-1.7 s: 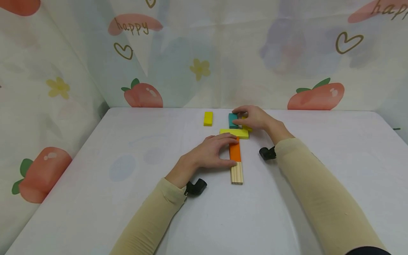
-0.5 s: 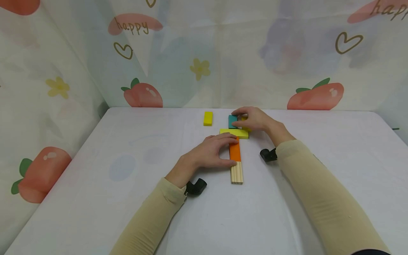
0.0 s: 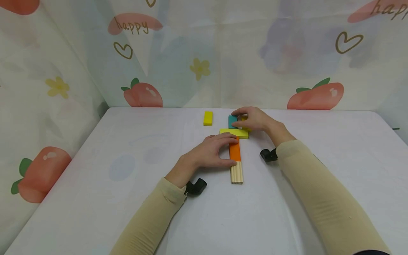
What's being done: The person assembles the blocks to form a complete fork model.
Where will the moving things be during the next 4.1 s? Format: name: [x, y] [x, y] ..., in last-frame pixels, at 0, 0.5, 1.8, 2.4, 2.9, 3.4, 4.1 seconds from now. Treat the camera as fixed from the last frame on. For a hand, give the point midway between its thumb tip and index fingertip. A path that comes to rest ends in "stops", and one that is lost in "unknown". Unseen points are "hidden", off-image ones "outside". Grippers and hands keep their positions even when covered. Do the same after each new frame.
right hand: [239, 120] [239, 120] [242, 119] [246, 119] [244, 121] [242, 126] [241, 131]

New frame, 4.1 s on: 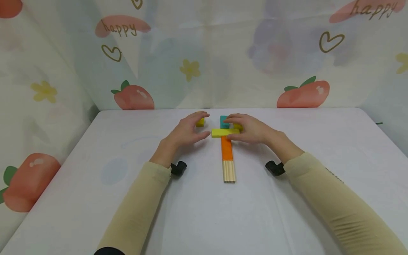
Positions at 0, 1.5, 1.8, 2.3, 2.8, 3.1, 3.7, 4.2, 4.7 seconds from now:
short yellow block: [200, 119] [200, 119] [200, 119] [201, 119] [202, 119] [204, 119] [207, 119] [210, 120] [211, 122]
left hand: [217, 124] [207, 119] [208, 119] [208, 119] [209, 119] [211, 119] [214, 119] [218, 120] [219, 122]

